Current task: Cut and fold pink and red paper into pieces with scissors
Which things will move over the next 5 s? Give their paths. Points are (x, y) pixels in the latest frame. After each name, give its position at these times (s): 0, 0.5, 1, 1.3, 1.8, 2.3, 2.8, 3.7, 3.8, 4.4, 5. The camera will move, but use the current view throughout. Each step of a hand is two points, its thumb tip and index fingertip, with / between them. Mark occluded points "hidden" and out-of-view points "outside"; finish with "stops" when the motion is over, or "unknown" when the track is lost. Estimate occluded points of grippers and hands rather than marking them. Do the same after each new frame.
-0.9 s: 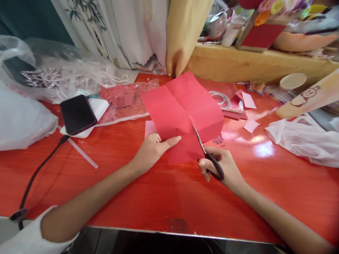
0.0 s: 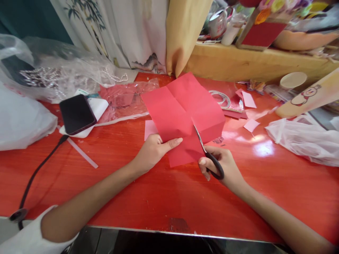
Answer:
creased red paper sheet: (184, 116) (186, 118) (188, 118) (189, 119) (190, 127) (185, 120) (185, 115) (188, 116) (188, 116) (189, 118) (188, 120)
left hand: (182, 140)/(183, 141) (184, 143)/(185, 143) (183, 144)/(185, 143) (185, 145)/(187, 145) (186, 145)/(188, 142) (173, 127)/(177, 127) (174, 126)/(178, 125) (175, 130)/(179, 127) (176, 130)/(180, 127) (177, 131)/(180, 129) (178, 133)/(181, 132)
right hand: (195, 161)/(203, 165) (198, 158)/(203, 165) (197, 159)/(205, 166) (197, 158)/(205, 166) (194, 159)/(201, 163) (191, 161)/(199, 165) (191, 162)/(198, 165) (192, 161)/(198, 164) (192, 161)/(198, 164) (192, 160)/(196, 163) (191, 160)/(194, 162)

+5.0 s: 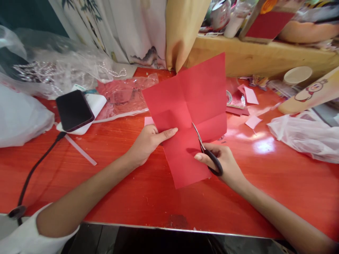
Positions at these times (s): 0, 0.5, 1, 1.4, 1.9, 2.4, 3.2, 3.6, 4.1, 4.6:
creased red paper sheet: (188, 116) (186, 122) (186, 125) (187, 127) (188, 128) (189, 129) (190, 131) (190, 132) (191, 134) (191, 135)
left hand: (178, 129)/(181, 129) (177, 129)/(178, 125) (179, 130)/(180, 127) (179, 133)/(180, 129) (180, 135)/(180, 130) (181, 136)/(181, 132) (182, 139)/(183, 131) (184, 140)/(184, 133) (176, 127)/(179, 126) (176, 127)/(179, 128)
right hand: (192, 157)/(194, 159) (190, 159)/(196, 162) (191, 159)/(199, 163) (191, 159)/(198, 163) (191, 158)/(198, 162) (190, 158)/(197, 161) (192, 157)/(201, 162) (193, 156)/(203, 163) (192, 154)/(203, 162) (193, 155)/(205, 164)

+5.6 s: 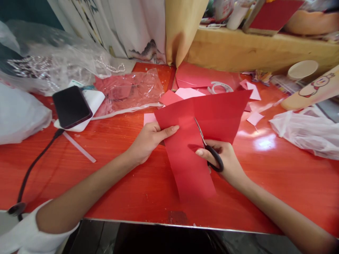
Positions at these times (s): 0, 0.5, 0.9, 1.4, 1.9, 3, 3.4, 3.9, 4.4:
creased red paper sheet: (191, 134) (192, 135) (188, 139) (188, 140) (189, 142) (190, 148) (190, 149) (188, 156) (184, 170)
left hand: (179, 128)/(182, 129) (179, 126)/(182, 125) (177, 125)/(180, 127) (179, 127)/(181, 128) (182, 131)/(184, 133) (184, 138)/(186, 139) (185, 138)/(186, 141) (184, 140)/(186, 141) (181, 138)/(181, 141)
right hand: (194, 152)/(200, 158) (194, 152)/(204, 160) (194, 153)/(204, 160) (194, 152)/(206, 161) (195, 151)/(205, 162) (199, 151)/(206, 160) (198, 151)/(208, 161) (194, 148)/(205, 158) (195, 143)/(203, 155)

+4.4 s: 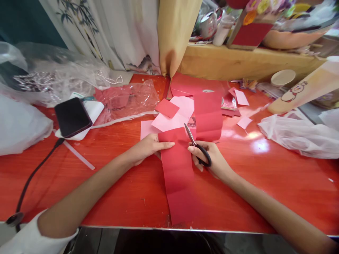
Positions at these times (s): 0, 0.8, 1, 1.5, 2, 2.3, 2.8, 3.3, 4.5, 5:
black-handled scissors: (196, 145) (240, 117) (241, 118) (243, 120) (245, 121) stops
creased red paper sheet: (179, 173) (156, 139) (149, 140) (143, 147) (143, 137) stops
creased red paper strip: (208, 116) (208, 116) (208, 116) (208, 116) (196, 111) (190, 109) (190, 112) (192, 117) (198, 180) (197, 176)
small red paper square: (167, 109) (167, 109) (167, 109) (167, 109) (168, 108) (159, 87) (181, 96) (181, 95) (190, 144) (189, 144)
left hand: (176, 143)/(176, 146) (147, 119)/(146, 120) (144, 120)/(143, 119) (135, 113)/(137, 110) (164, 109)/(157, 110) (154, 87)/(151, 92) (177, 95)/(177, 94) (176, 97)/(177, 94) (180, 138)/(179, 132) (180, 137)/(178, 136)
right hand: (188, 147)/(196, 159) (222, 120)/(230, 108) unknown

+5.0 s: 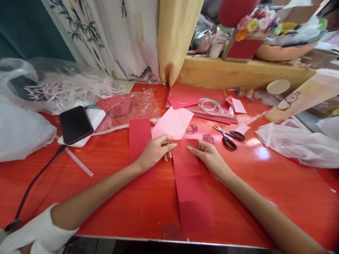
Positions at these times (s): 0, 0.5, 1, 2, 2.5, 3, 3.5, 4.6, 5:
creased red paper strip: (191, 186) (191, 186) (190, 186) (190, 186) (190, 186) (190, 186) (190, 186) (194, 187) (199, 184)
small red paper square: (185, 152) (186, 153) (186, 154) (187, 154) (187, 155) (186, 154) (186, 154) (186, 158) (181, 163)
left hand: (177, 145)/(176, 144) (177, 145)/(176, 144) (177, 146)/(176, 144) (179, 147)/(176, 144) (179, 147)/(176, 144) (178, 146)/(177, 144) (178, 146)/(177, 145) (180, 153)/(177, 152) (179, 157)/(166, 160)
right hand: (188, 147)/(183, 145) (189, 146)/(183, 145) (191, 144)/(183, 145) (192, 143)/(184, 146) (192, 143)/(185, 146) (191, 144)/(184, 145) (192, 143)/(187, 148) (190, 148)/(192, 157) (195, 151)/(191, 150)

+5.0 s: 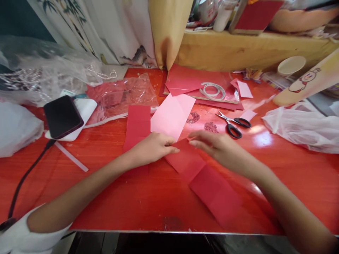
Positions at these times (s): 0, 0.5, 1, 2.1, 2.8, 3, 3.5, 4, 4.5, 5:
black-handled scissors: (232, 123) (230, 121) hidden (193, 145) (189, 145) (189, 144) (189, 144) (189, 143) (191, 142) (193, 141)
creased red paper strip: (202, 177) (191, 120) (186, 112) (193, 103) (192, 109) (192, 109) (191, 107) (190, 106) (195, 109) (198, 114)
small red paper square: (181, 155) (166, 119) (161, 114) (161, 113) (164, 116) (164, 117) (163, 116) (163, 116) (165, 117) (169, 121)
left hand: (179, 148)/(165, 152) (164, 118)/(161, 124) (158, 116)/(156, 121) (156, 116)/(157, 121) (160, 119)/(160, 126) (160, 120)/(161, 126) (160, 119)/(162, 125) (160, 119)/(162, 125) (162, 120)/(165, 125) (165, 123)/(165, 131)
right hand: (196, 140)/(192, 140) (233, 125)/(240, 126) unknown

